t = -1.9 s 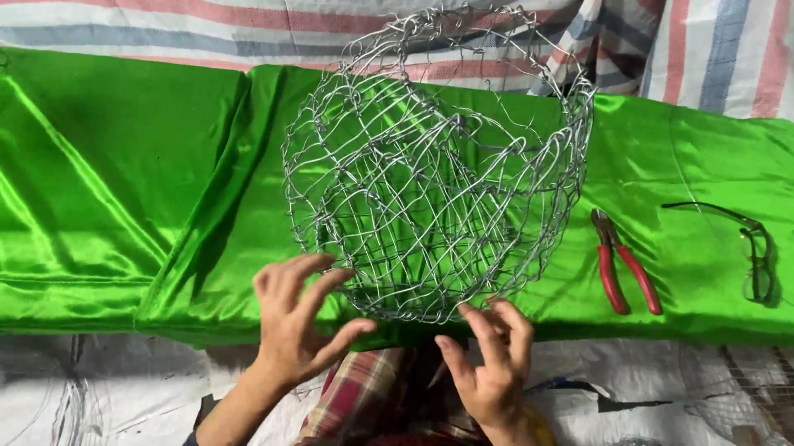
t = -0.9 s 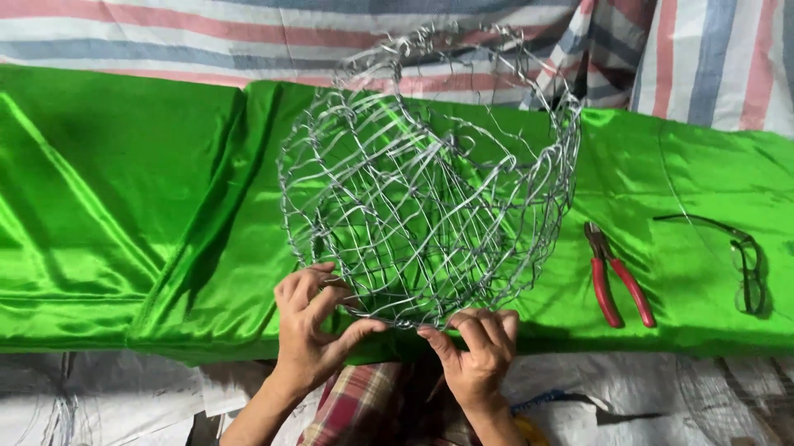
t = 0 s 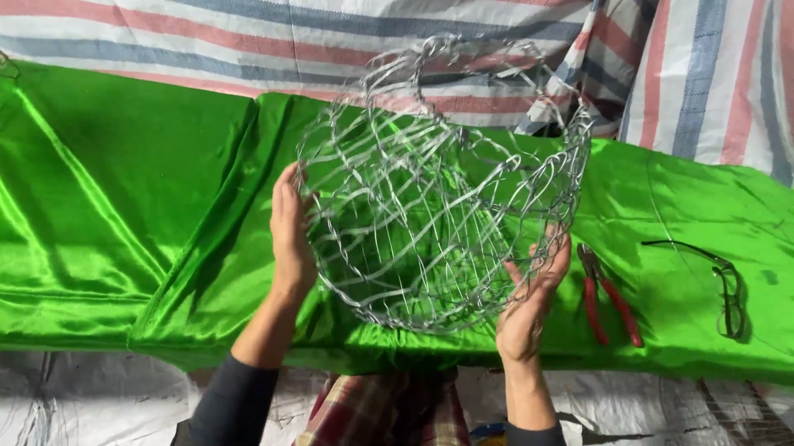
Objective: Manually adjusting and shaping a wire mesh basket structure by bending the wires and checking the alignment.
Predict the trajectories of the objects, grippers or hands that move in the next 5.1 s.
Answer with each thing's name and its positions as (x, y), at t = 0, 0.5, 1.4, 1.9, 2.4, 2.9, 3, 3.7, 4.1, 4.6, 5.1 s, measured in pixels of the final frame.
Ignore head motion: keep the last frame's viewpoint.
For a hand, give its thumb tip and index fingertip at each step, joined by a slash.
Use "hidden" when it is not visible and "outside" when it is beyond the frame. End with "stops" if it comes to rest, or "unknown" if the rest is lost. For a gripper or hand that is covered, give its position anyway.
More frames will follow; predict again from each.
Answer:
round wire mesh basket: (440, 188) (437, 184) (437, 187) (433, 193) (435, 205) (435, 202) stops
left hand: (286, 187)/(292, 163) (421, 335)/(391, 296) (414, 323)/(383, 301) (297, 196)/(297, 183) (326, 283)/(304, 257) (400, 341)/(359, 311) (401, 341)/(359, 314) (320, 296)/(295, 248) (295, 187)/(310, 177) (352, 318)/(325, 288) (411, 330)/(377, 326)
right hand: (550, 278)/(566, 234) (446, 343)/(464, 314) (447, 321)/(461, 306) (559, 242)/(538, 211) (473, 356)/(496, 335) (412, 344)/(461, 327) (415, 342)/(459, 329) (486, 337)/(517, 313) (557, 273)/(524, 242) (475, 356)/(494, 332) (443, 333)/(462, 327)

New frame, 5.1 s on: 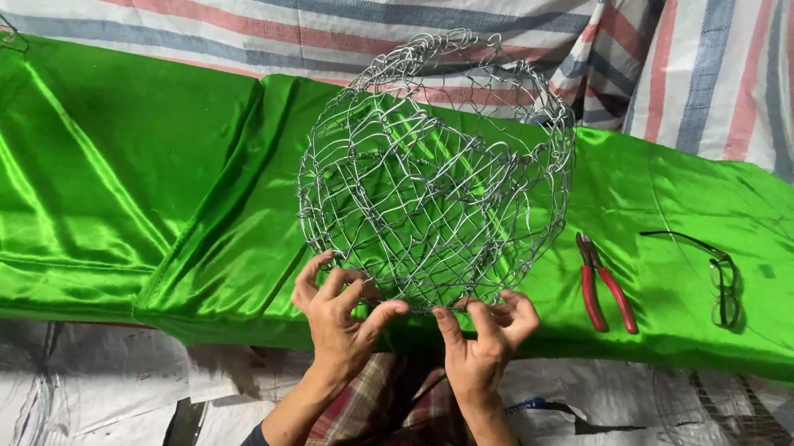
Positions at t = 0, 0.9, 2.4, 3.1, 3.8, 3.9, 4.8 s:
left hand: (406, 308)/(373, 305) (366, 282)/(351, 271) (417, 250)/(394, 282) (386, 254)/(363, 221) (361, 210)/(406, 217) (362, 214)/(406, 208) (367, 274)/(354, 258)
right hand: (438, 313)/(457, 308) (464, 285)/(485, 274) (462, 280)/(464, 291) (459, 292)/(463, 287) (499, 238)/(559, 184) (463, 204)/(519, 123) (500, 256)/(540, 231)

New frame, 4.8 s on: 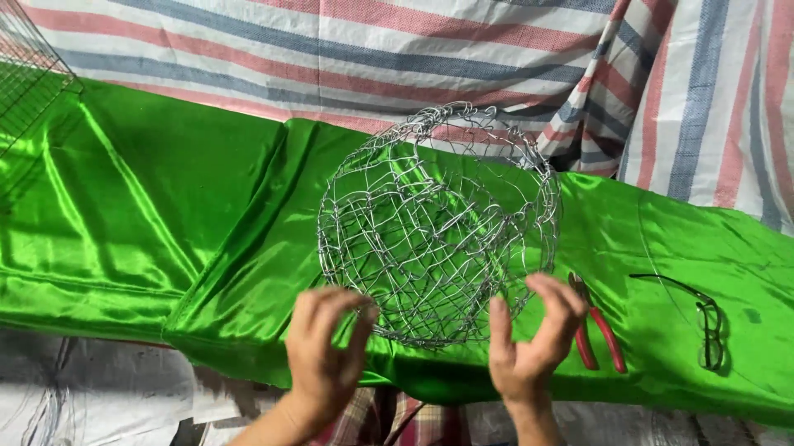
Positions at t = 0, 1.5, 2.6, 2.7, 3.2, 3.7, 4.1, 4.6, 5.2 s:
round wire mesh basket: (439, 227) (442, 225) (443, 225) (442, 225) (454, 225) stops
left hand: (379, 309)/(368, 294) (414, 308)/(408, 301) (411, 314)/(404, 303) (410, 314)/(404, 302) (417, 316)/(399, 288) (543, 230)/(494, 220) (524, 214)/(500, 229) (521, 218)/(517, 222) (523, 219)/(515, 225)
right hand: (496, 298)/(531, 277) (501, 304)/(502, 304) (504, 301)/(513, 303) (501, 297)/(513, 305) (540, 302)/(549, 283) (527, 291)/(551, 274) (506, 266)/(508, 265) (525, 254)/(530, 259) (543, 221)/(550, 201)

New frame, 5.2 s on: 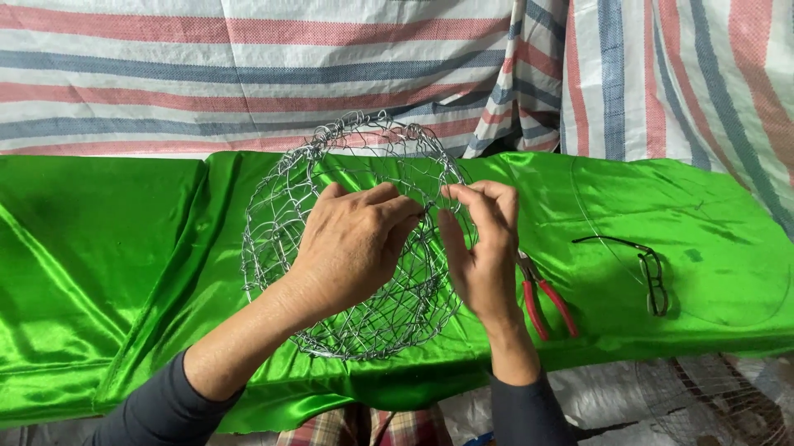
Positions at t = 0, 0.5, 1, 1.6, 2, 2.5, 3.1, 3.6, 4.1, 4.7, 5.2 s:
left hand: (416, 215)/(414, 222) (417, 221)/(414, 224) (419, 219)/(411, 206) (422, 216)/(413, 216) (421, 213)/(411, 215) (443, 179)/(421, 199) (438, 179)/(424, 206) (429, 193)/(411, 215) (426, 184)/(408, 221) (429, 176)/(431, 210) (440, 174)/(431, 171)
right hand: (442, 212)/(448, 191) (446, 207)/(446, 190) (440, 203)/(430, 198) (437, 210)/(422, 211) (431, 218)/(432, 204) (435, 250)/(436, 240) (457, 197)/(454, 170) (451, 196)/(442, 174) (428, 259)/(428, 258) (424, 259)/(418, 258) (435, 213)/(447, 173)

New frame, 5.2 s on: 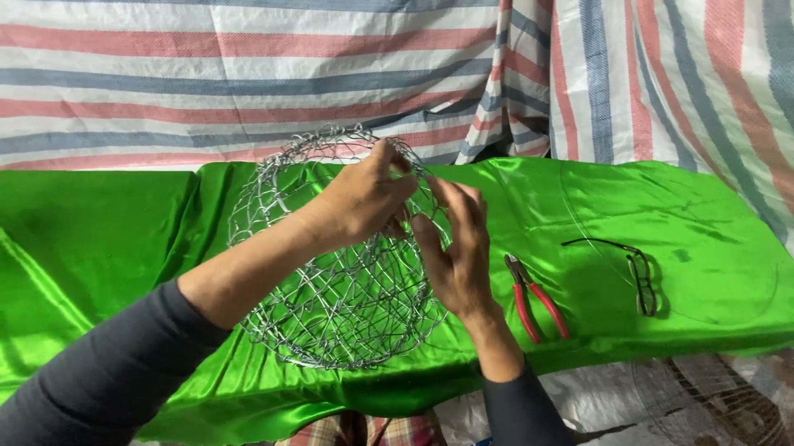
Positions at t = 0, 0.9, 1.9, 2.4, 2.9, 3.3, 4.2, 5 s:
round wire mesh basket: (345, 248) (335, 249) (308, 256) (298, 255) (300, 259) (298, 262) (313, 260) (349, 288)
left hand: (423, 182)/(415, 179) (305, 124)/(319, 114) (259, 225)/(275, 221) (284, 216)/(284, 238) (284, 217)/(281, 233) (296, 264)/(279, 228) (206, 229)/(216, 221) (292, 370)/(284, 360)
right hand: (418, 219)/(429, 180) (416, 218)/(432, 185) (397, 186)/(412, 208) (277, 193)/(324, 231) (290, 198)/(327, 224) (313, 241)/(342, 244) (327, 225)/(354, 233) (427, 224)/(431, 223)

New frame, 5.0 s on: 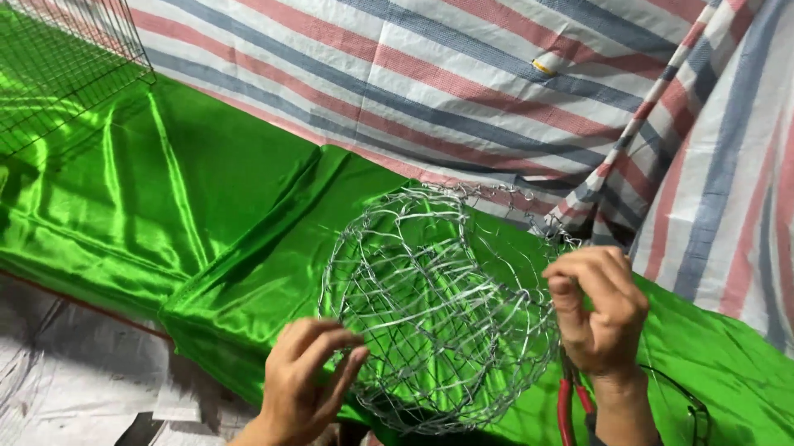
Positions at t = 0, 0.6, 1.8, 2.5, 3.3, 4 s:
round wire mesh basket: (447, 307) (451, 302) (425, 282) (447, 294) (438, 280) (433, 279)
left hand: (367, 355)/(361, 342) (415, 318)/(398, 308) (394, 316)/(388, 308) (361, 368)/(343, 315) (436, 303)/(413, 262) (437, 299)/(415, 266)
right hand: (554, 284)/(546, 284) (462, 294)/(511, 303) (451, 294)/(464, 305) (506, 321)/(529, 290) (459, 281)/(474, 279) (456, 257)/(486, 277)

